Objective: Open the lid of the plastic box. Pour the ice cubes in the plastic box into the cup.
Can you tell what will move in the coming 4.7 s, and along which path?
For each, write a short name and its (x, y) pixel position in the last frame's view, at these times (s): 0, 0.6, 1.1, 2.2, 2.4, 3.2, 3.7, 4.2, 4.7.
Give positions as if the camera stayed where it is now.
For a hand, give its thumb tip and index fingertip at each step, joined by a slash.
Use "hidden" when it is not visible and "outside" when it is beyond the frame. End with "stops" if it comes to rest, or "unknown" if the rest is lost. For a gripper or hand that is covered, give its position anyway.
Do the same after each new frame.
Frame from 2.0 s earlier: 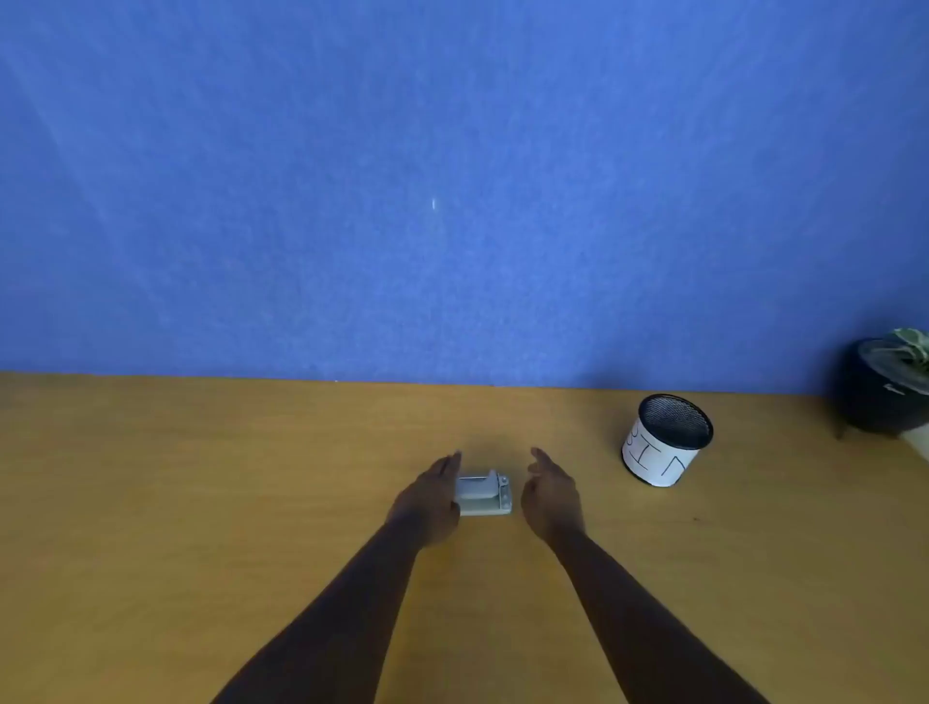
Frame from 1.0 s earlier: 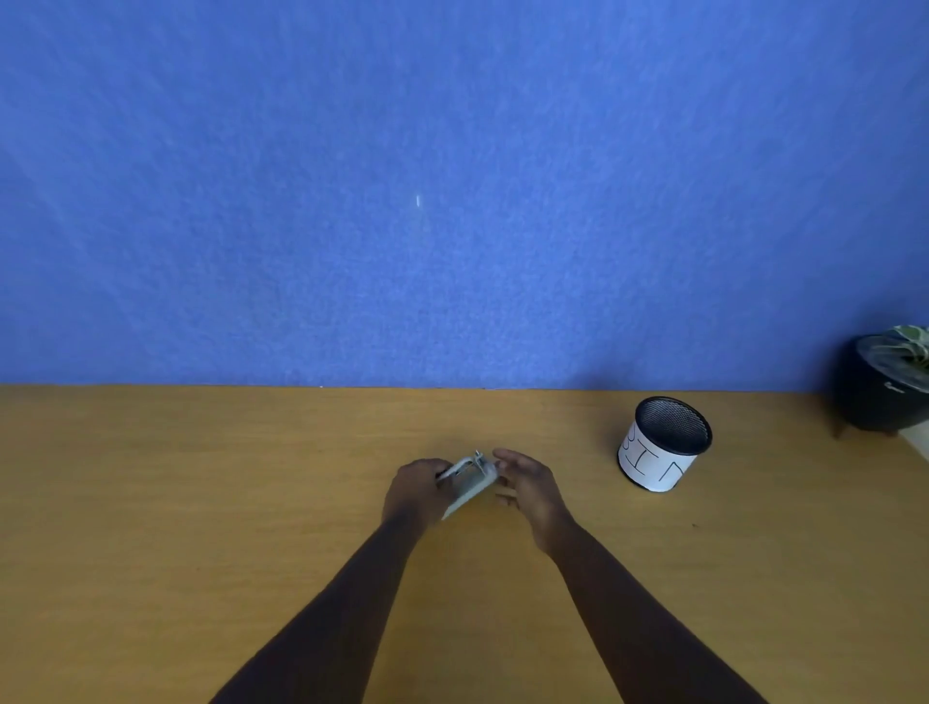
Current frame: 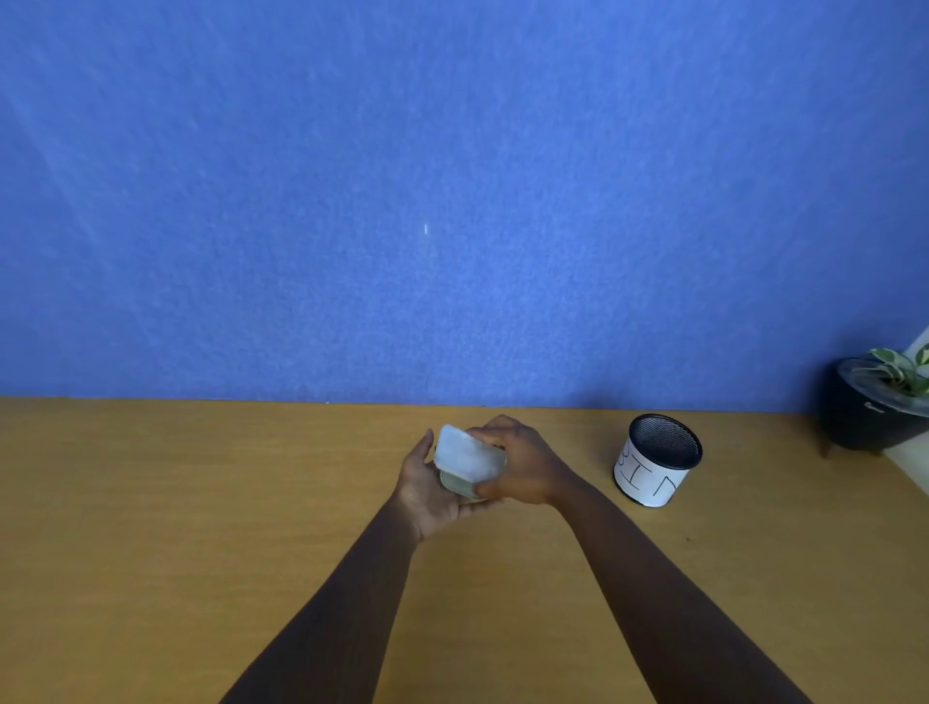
grey hole punch: (467, 467) (463, 481) (467, 484) (458, 463) (455, 462) (438, 459) (415, 451) (419, 459) (470, 450)
translucent plastic lid: (470, 456) (462, 474) (468, 478) (459, 456) (458, 453) (494, 414) (495, 487) (495, 517) (498, 517)
left hand: (437, 430)/(485, 450) (462, 464)/(504, 470) (463, 473)/(498, 479) (456, 454)/(482, 456) (456, 452)/(484, 452) (429, 450)/(458, 447) (403, 444)/(428, 442) (408, 452)/(434, 450) (454, 435)/(481, 432)
right hand: (470, 493)/(462, 434) (475, 454)/(455, 410) (477, 448)/(478, 436) (481, 436)/(495, 426) (480, 427)/(490, 422) (523, 389)/(520, 386) (538, 481)/(523, 474) (537, 512)/(523, 508) (493, 436)/(506, 450)

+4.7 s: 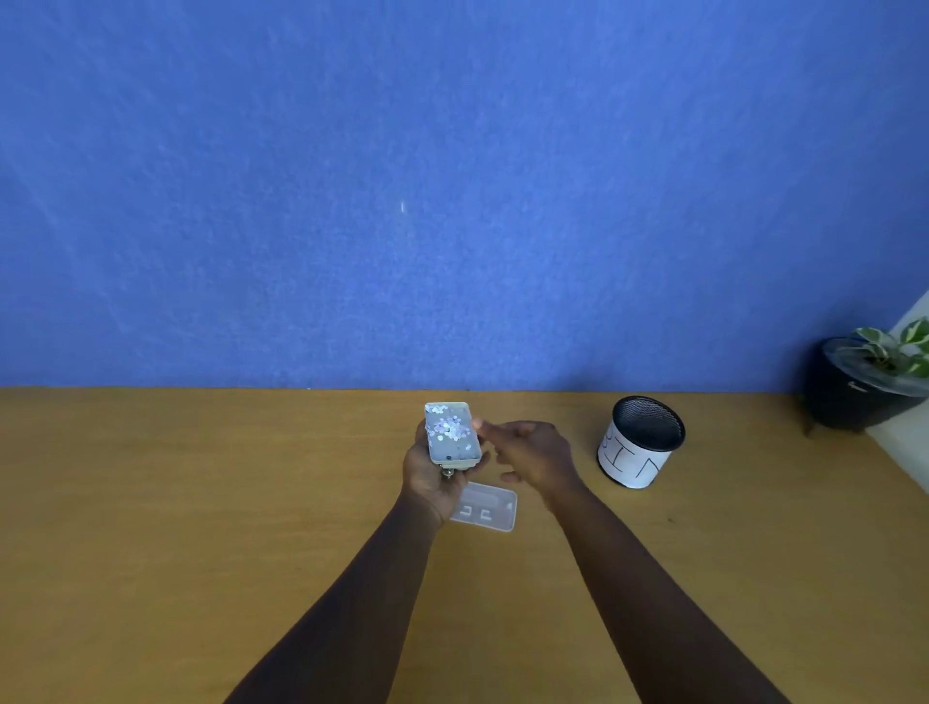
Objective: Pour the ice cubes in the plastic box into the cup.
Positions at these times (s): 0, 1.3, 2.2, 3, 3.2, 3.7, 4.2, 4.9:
grey hole punch: (451, 435) (692, 414) (671, 410) (662, 418) (665, 418) (657, 416) (679, 408) (665, 401)
left hand: (436, 421)/(463, 416) (609, 463)/(621, 416) (607, 463)/(626, 414) (601, 469)/(626, 416) (602, 470)/(626, 417) (604, 468)/(625, 415) (603, 458)/(630, 408) (610, 451)/(625, 419)
right hand: (473, 421)/(488, 435) (678, 436)/(697, 423) (666, 434)/(676, 397) (662, 444)/(658, 394) (670, 436)/(657, 389) (684, 435)/(655, 397) (693, 431)/(686, 381) (688, 434)/(670, 401)

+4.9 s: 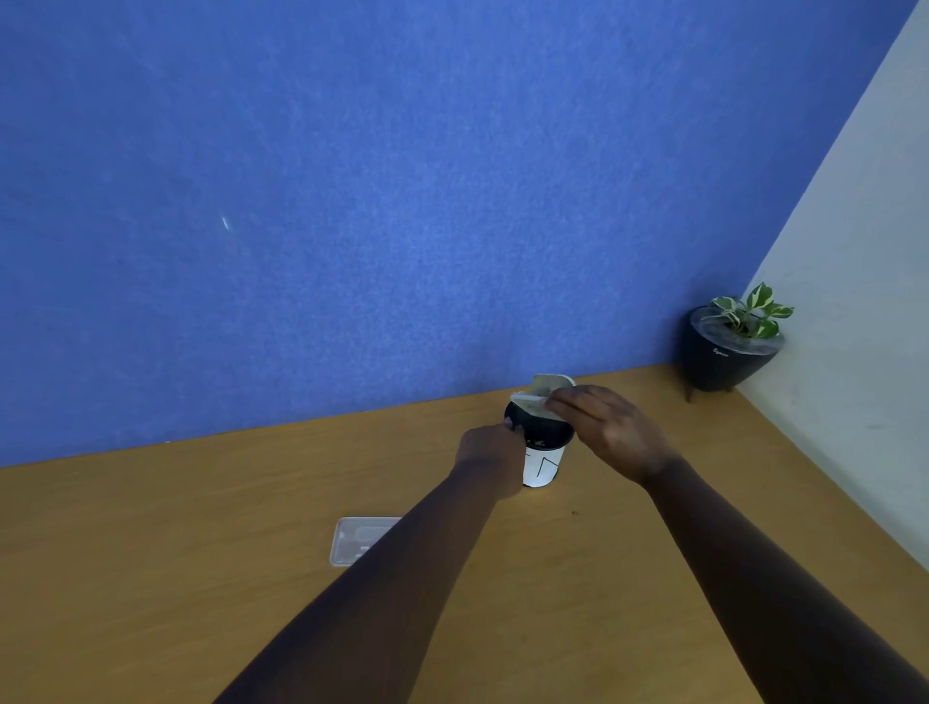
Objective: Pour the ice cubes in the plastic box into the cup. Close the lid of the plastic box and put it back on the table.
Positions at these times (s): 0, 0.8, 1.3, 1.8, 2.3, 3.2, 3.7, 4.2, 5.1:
grey hole punch: (547, 399) (565, 394) (574, 389) (467, 404) (377, 444) (329, 463) (323, 464) (323, 467) (346, 456)
translucent plastic lid: (367, 540) (367, 540) (367, 540) (367, 540) (367, 540) (370, 539) (401, 477) (396, 437) (344, 456)
left hand: (502, 460)/(515, 422) (511, 445)/(520, 430) (502, 456)/(523, 401) (432, 399)/(468, 401) (349, 435)/(385, 425) (293, 447)/(333, 437) (283, 452)/(319, 443) (280, 452)/(321, 441) (312, 443)/(359, 437)
right hand: (574, 428)/(551, 399) (589, 421)/(572, 381) (579, 420)/(601, 374) (473, 438)/(502, 391) (376, 481)/(404, 423) (381, 563)/(387, 506) (405, 483)/(410, 462) (379, 449)/(395, 433) (316, 478)/(368, 429)

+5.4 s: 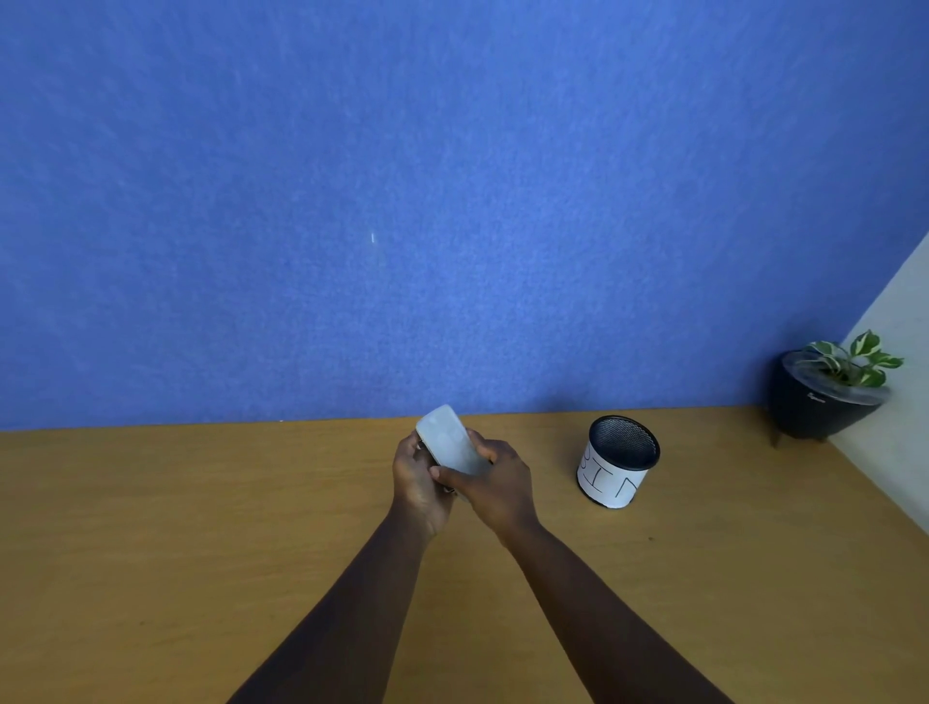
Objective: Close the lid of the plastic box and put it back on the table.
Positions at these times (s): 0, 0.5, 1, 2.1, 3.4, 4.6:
grey hole punch: (450, 447) (476, 431) (478, 442) (471, 433) (491, 448) (476, 443)
translucent plastic lid: (453, 444) (479, 429) (483, 441) (478, 433) (497, 449) (473, 453)
left hand: (420, 430)/(460, 427) (442, 404)/(449, 430) (453, 420)/(452, 428) (442, 407)/(442, 419) (467, 418)/(465, 425) (430, 424)/(468, 450)
right hand: (430, 467)/(465, 428) (456, 450)/(491, 424) (467, 435)/(487, 423) (491, 450)/(500, 451) (499, 436)/(500, 435) (480, 460)/(482, 451)

